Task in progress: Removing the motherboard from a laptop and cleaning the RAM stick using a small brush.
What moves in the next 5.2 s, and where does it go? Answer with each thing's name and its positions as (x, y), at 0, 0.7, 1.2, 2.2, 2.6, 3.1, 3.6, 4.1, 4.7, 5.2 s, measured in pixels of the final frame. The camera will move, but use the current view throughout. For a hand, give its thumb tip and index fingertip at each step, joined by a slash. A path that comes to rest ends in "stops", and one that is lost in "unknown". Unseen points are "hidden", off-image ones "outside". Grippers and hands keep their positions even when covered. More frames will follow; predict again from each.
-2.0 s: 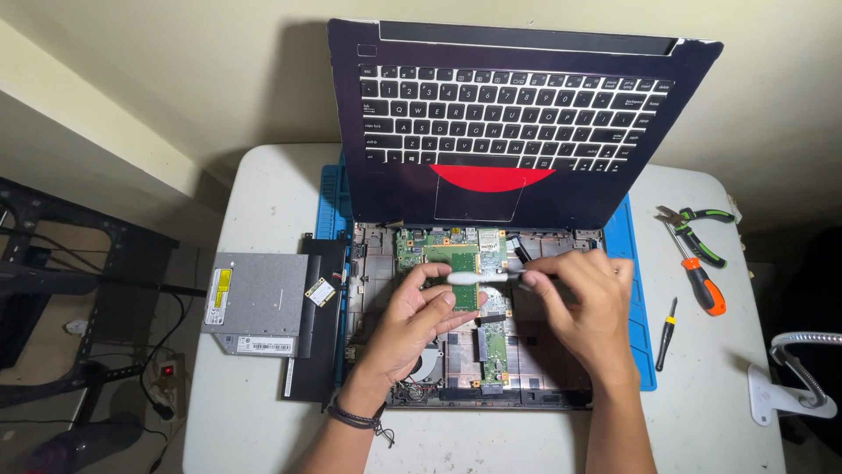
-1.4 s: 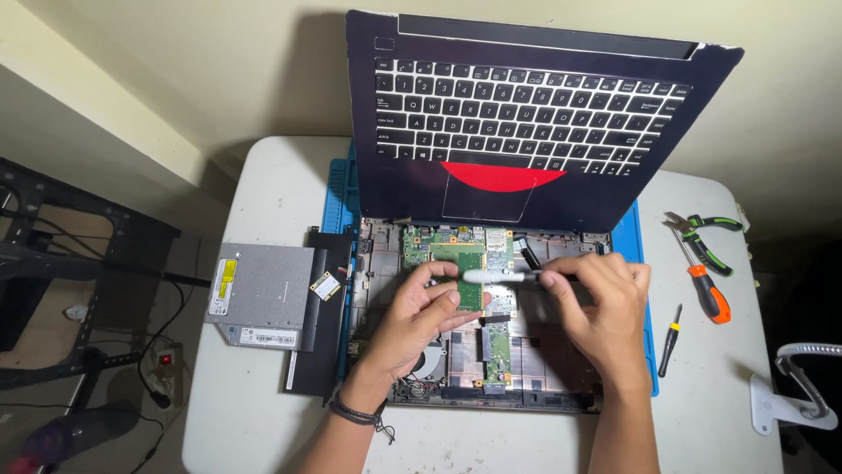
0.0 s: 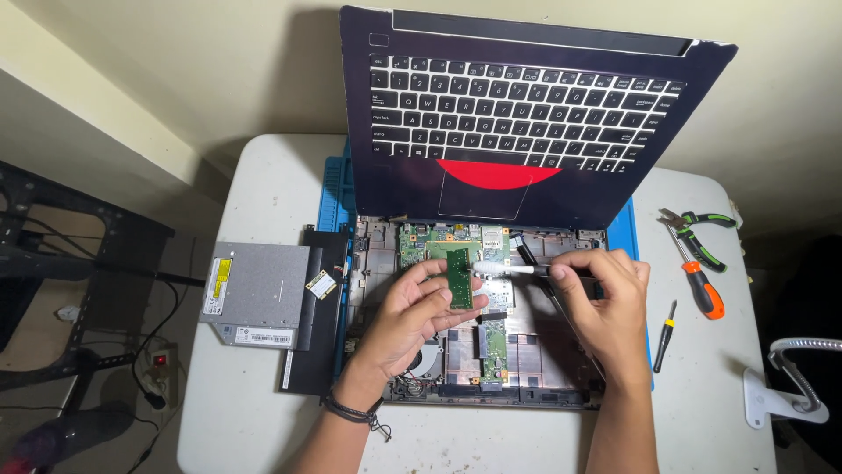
green RAM stick: (459, 279) (462, 286) (466, 293) (464, 286) (461, 284) (475, 304) (476, 295) (472, 288) stops
white and black toothbrush: (538, 270) (520, 283) (525, 268) (523, 286) (518, 295) (517, 271) (530, 284) (521, 274) (510, 276) (506, 271)
left hand: (447, 294)/(452, 270) (458, 299)/(472, 268) (459, 302)/(474, 273) (455, 302)/(471, 273) (456, 298)/(472, 267) (464, 316)/(475, 280) (455, 298)/(469, 294) (458, 292)/(460, 284) (452, 283)/(443, 282) (451, 283)/(442, 282)
right hand: (553, 266)/(554, 272) (533, 274)/(534, 278) (542, 267)/(542, 270) (536, 278)/(537, 282) (528, 286)/(531, 288) (506, 288)/(512, 256) (511, 291)/(514, 290) (515, 289)/(520, 278) (517, 277)/(520, 275) (517, 273)/(522, 273)

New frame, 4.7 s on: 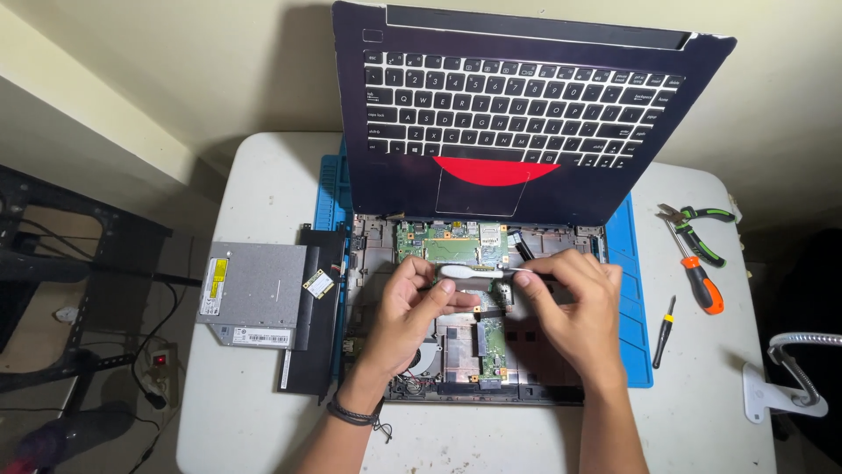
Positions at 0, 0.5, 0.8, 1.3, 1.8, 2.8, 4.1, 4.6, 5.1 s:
green RAM stick: (466, 282) (467, 280) (464, 279) (462, 278) (451, 270) (459, 277) (450, 273) (437, 266) (439, 268)
white and black toothbrush: (508, 274) (504, 269) (507, 271) (507, 270) (540, 268) (510, 271) (509, 269) (527, 281) (554, 250)
left hand: (450, 281)/(441, 281) (449, 281)/(440, 281) (445, 279)/(435, 280) (445, 277)/(434, 280) (435, 274)/(425, 275) (442, 278)/(432, 279) (450, 283)/(432, 272) (440, 274)/(423, 264) (441, 277)/(425, 264)
right hand: (515, 275)/(518, 273) (514, 271)/(520, 271) (515, 273)/(521, 271) (514, 272)/(520, 270) (548, 269)/(552, 269) (519, 272)/(523, 274) (518, 273)/(526, 271) (534, 283)/(541, 283) (564, 256)/(563, 250)

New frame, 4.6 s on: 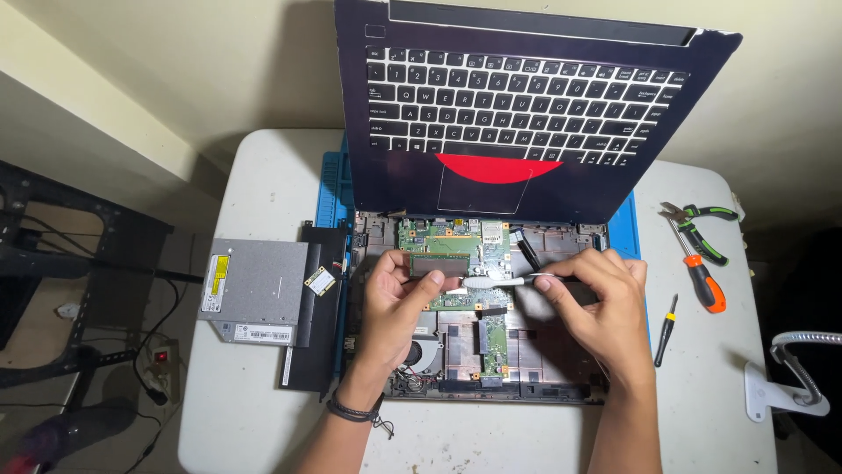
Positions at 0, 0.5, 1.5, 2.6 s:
green RAM stick: (438, 265) (441, 266) (350, 271) hidden
white and black toothbrush: (529, 279) (556, 248) (426, 249) (341, 253)
left hand: (441, 272)/(425, 262) (442, 275)/(427, 262) (349, 277)/(322, 272) (363, 318)/(360, 312)
right hand: (536, 281)/(543, 281) (566, 254)/(565, 248) (384, 249)/(382, 249) (315, 272)/(313, 260)

